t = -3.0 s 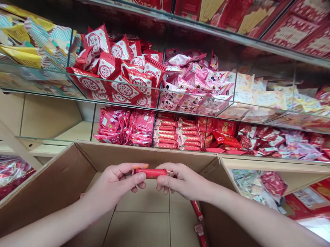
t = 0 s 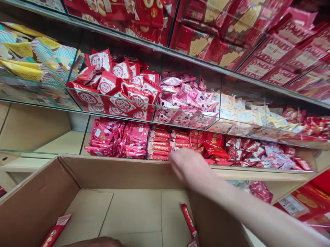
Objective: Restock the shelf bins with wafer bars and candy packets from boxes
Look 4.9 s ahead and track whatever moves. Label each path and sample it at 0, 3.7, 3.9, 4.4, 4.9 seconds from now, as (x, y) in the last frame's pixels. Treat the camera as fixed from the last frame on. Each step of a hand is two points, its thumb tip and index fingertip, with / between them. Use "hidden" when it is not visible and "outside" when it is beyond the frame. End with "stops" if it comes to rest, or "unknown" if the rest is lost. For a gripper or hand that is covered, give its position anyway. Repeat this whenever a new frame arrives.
right hand: (173, 161)/(173, 162) (190, 139)/(187, 141) (189, 139)/(187, 142) (191, 138)/(188, 141) (187, 152)/(187, 155)

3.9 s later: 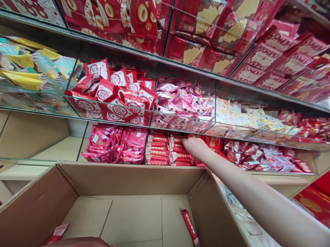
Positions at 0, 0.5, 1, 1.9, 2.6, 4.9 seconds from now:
red wafer bar: hidden hidden (174, 149) (132, 219) (132, 222) (129, 222)
right hand: (187, 144)/(186, 146) (189, 142)/(186, 145) (185, 157)/(185, 160) (184, 143)/(180, 143) (177, 136)/(171, 131) (177, 140)/(173, 134)

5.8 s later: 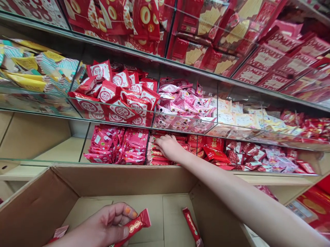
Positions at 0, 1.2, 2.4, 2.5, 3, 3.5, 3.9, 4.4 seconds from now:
red wafer bar: (133, 228) (133, 228) (131, 238) (131, 239) outside (137, 232) (137, 221) (147, 202)
red wafer bar: hidden hidden (151, 214) (145, 211) hidden hidden hidden hidden
left hand: (133, 230)/(134, 224) (132, 231)/(132, 227) (141, 213)/(145, 226) (142, 216)/(144, 224) (147, 222)/(141, 245) unknown
right hand: (156, 146)/(157, 146) (177, 142)/(174, 144) (148, 240)/(142, 216) (154, 219)/(148, 207) (183, 140)/(182, 140) (182, 145)/(178, 145) (147, 220)/(140, 215) (157, 192)/(157, 187)

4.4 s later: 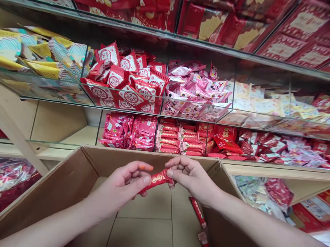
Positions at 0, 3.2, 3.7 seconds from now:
red wafer bar: (197, 212) hidden (159, 205)

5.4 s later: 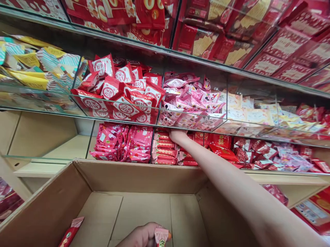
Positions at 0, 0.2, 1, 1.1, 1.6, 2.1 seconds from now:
red wafer bar: hidden hidden (157, 228) (156, 228) (153, 193) (165, 177)

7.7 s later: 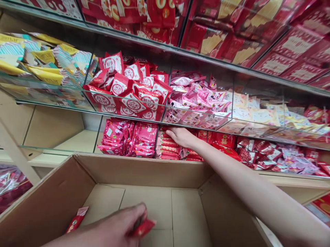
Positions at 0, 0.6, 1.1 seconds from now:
red wafer bar: (143, 228) (160, 196) (166, 187)
left hand: (138, 243)/(143, 234) (159, 203)/(158, 188) (160, 185)/(154, 180)
right hand: (167, 132)/(165, 133) (171, 193)/(167, 195) (174, 191)/(170, 185)

